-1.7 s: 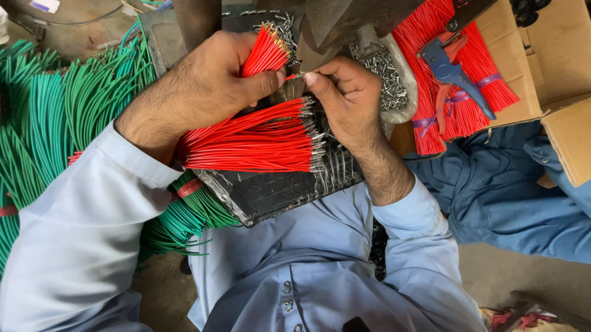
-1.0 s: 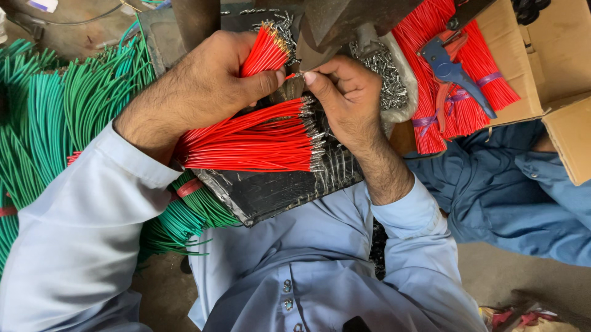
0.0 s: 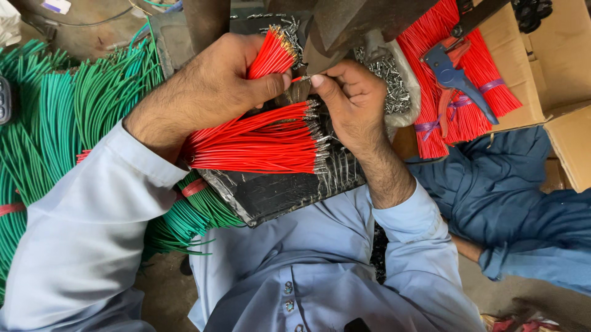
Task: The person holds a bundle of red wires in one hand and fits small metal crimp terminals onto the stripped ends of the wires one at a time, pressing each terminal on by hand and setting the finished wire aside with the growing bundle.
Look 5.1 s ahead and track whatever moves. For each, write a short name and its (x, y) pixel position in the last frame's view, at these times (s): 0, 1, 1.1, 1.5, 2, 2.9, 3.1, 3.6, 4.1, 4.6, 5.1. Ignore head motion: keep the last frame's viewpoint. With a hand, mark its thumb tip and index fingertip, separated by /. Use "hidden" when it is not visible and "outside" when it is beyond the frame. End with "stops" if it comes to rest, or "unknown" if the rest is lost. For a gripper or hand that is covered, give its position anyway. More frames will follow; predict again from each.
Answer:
small metal crimp terminal: hidden hidden hidden hidden (312, 77) (303, 81) (303, 87) hidden hidden hidden hidden
small metal crimp terminal: hidden hidden hidden hidden hidden hidden hidden (324, 133) (312, 78) (305, 78) hidden
left hand: (288, 83)/(287, 77) (284, 82)/(286, 77) (287, 85)/(287, 79) (289, 83)/(282, 85) (286, 87)/(287, 82) (276, 86)/(278, 78) (279, 86)/(281, 79) (289, 89)/(289, 84) (290, 86)/(289, 83) (283, 83)/(284, 83) (291, 97)/(280, 91)
right hand: (316, 79)/(313, 73) (311, 80)/(311, 78) (315, 87)/(313, 79) (341, 119)/(338, 112) (328, 79)/(326, 73) (312, 80)/(310, 76) (317, 93)/(314, 83) (331, 133)/(337, 126) (333, 82)/(338, 71) (313, 82)/(314, 80) (334, 101)/(329, 95)

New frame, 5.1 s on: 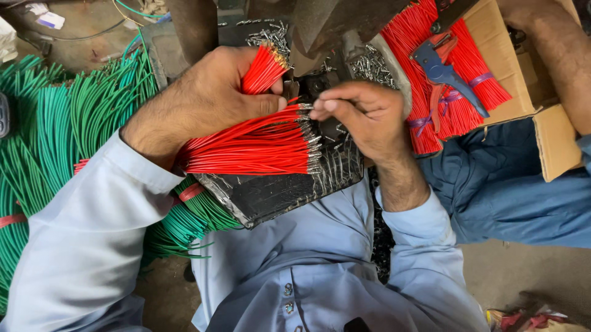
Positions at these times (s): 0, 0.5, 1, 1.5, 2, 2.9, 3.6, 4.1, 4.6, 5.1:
bundle of red wires: (263, 72) (260, 63) (265, 63) (263, 63) (262, 64) (265, 64) (263, 62) stops
small metal crimp terminal: hidden (326, 115) (322, 75) (298, 81) (297, 80) hidden hidden hidden hidden hidden
left hand: (284, 99)/(273, 94) (279, 88)/(273, 88) (283, 87)/(280, 84) (279, 86)/(280, 81) (277, 87)/(279, 82) (281, 89)/(273, 86) (278, 86)/(280, 80) (270, 89)/(271, 83) (281, 92)/(277, 86) (283, 90)/(278, 86)
right hand: (328, 102)/(322, 96) (336, 120)/(339, 116) (331, 82)/(327, 74) (308, 87)/(308, 80) (305, 84)/(306, 80) (334, 129)/(336, 119) (310, 82)/(311, 78) (304, 86)/(304, 83) (331, 137)/(329, 128) (338, 96)/(336, 90)

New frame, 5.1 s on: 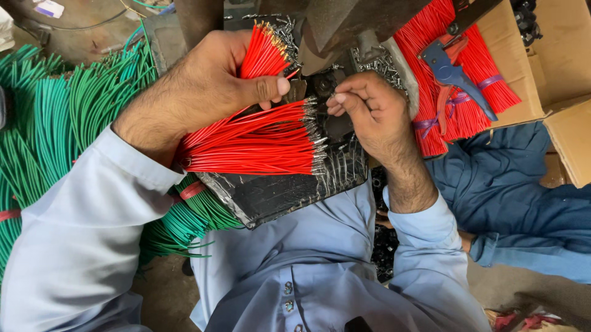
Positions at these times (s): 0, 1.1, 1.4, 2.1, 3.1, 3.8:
small metal crimp terminal: (333, 95) (297, 88) hidden hidden hidden hidden
small metal crimp terminal: hidden hidden hidden (328, 77) (301, 83) hidden
left hand: (288, 87)/(283, 83) (281, 87)/(273, 89) (288, 87)/(281, 82) (287, 92)/(283, 78) (275, 85)/(276, 82) (284, 87)/(278, 83)
right hand: (343, 94)/(341, 88) (314, 95)/(311, 87) (360, 130)/(360, 118) (337, 85)/(330, 77) (307, 81)/(309, 80) (344, 141)/(339, 132)

